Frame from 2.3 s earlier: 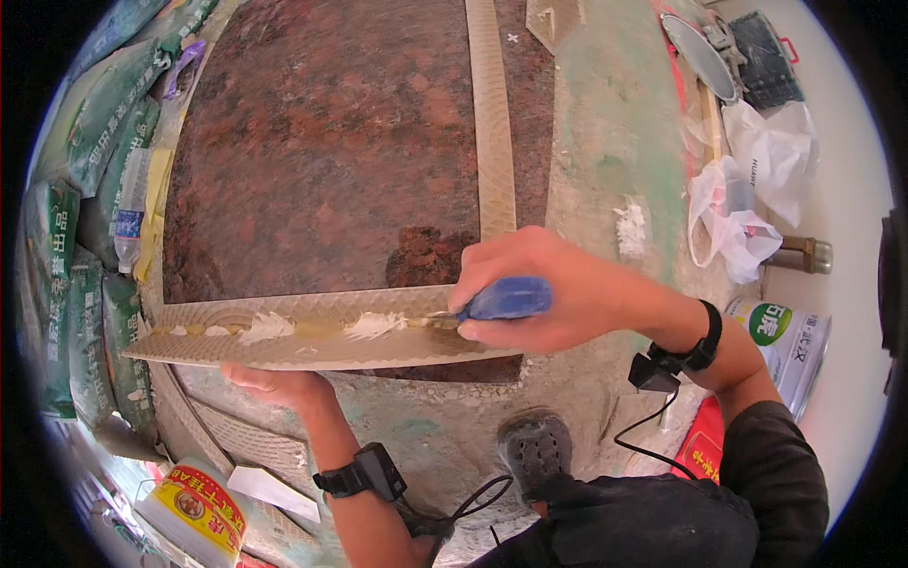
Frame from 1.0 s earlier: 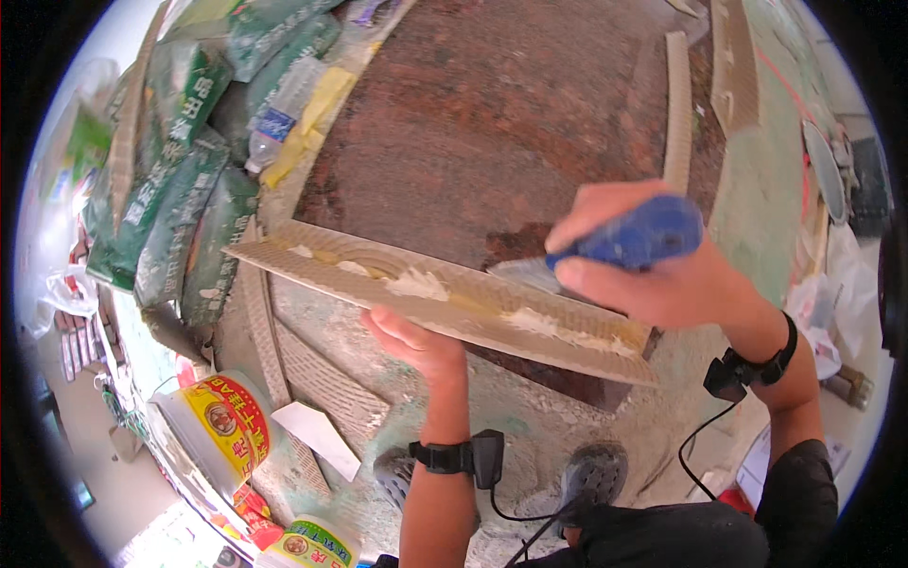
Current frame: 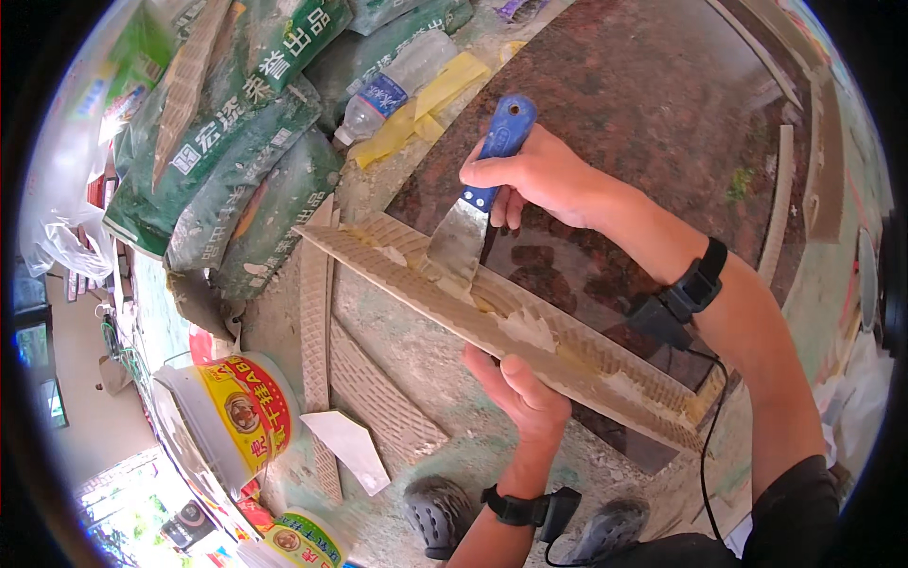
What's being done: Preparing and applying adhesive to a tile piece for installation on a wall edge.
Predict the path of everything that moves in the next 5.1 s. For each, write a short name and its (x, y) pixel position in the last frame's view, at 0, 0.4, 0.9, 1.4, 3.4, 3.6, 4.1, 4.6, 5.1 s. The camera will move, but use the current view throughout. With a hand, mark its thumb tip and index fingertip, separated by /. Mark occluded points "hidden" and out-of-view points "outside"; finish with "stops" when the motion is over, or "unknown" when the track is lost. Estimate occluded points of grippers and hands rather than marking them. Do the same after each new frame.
blue-handled putty knife: (484, 190) (497, 206) (532, 208) (517, 248) (314, 159) (313, 154) (328, 162) (338, 173) (317, 187)
left hand: (510, 353)/(479, 316) (509, 358)/(478, 318) (505, 360)/(479, 319) (508, 359)/(482, 323) (520, 357)/(481, 315) stops
right hand: (462, 173)/(469, 180) (476, 196)/(480, 202) (508, 218)/(517, 223) (484, 276)/(495, 260) (316, 185)/(356, 174) (315, 183)/(354, 171) (326, 196)/(360, 183) (337, 207)/(364, 189) (319, 214)/(351, 192)

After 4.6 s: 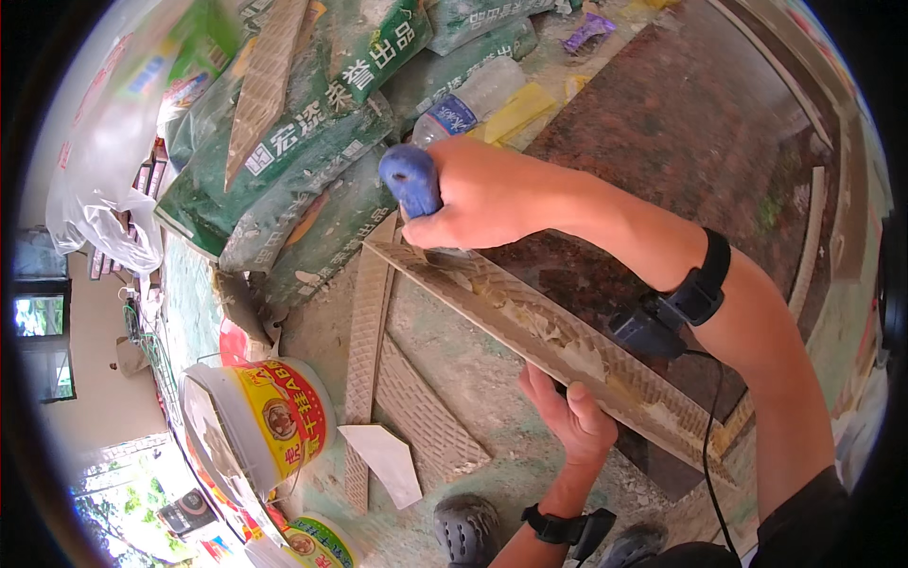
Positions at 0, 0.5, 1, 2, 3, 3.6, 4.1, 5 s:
blue-handled putty knife: (418, 195) (395, 205) (395, 209) (432, 216) (513, 196) (505, 193) (431, 201) (502, 223)
right hand: (416, 229)/(443, 213) (395, 233)/(429, 214) (400, 237)/(437, 221) (432, 249)/(468, 239) (491, 194)/(499, 198) (474, 207)/(484, 208) (420, 228)/(431, 217) (480, 255)/(489, 244)

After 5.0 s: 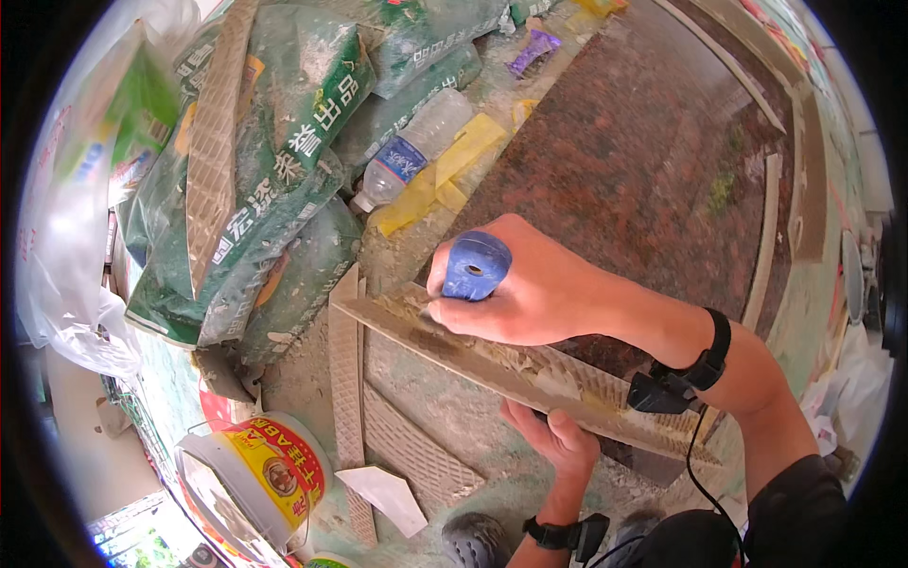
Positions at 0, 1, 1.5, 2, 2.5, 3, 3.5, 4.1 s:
blue-handled putty knife: (465, 278) (524, 403) (633, 353) (712, 390) (719, 408) (698, 457) (750, 443) (759, 472)
long L-shaped beige tile piece: (532, 375) (534, 377) (547, 377) (556, 381) (551, 374) (555, 372) (565, 379) (551, 377)
left hand: (560, 409)/(517, 376) (545, 395)/(509, 370) (527, 394)/(495, 363) (510, 390)/(490, 354) (508, 380)/(482, 350) (505, 379)/(478, 348) (505, 383)/(484, 346) (500, 376)/(468, 352)
right hand: (449, 314)/(456, 300) (512, 412)/(519, 387) (610, 377)/(604, 354) (700, 393)/(700, 381) (719, 400)/(707, 400) (687, 464)/(693, 456) (745, 449)/(748, 433) (750, 496)/(756, 483)

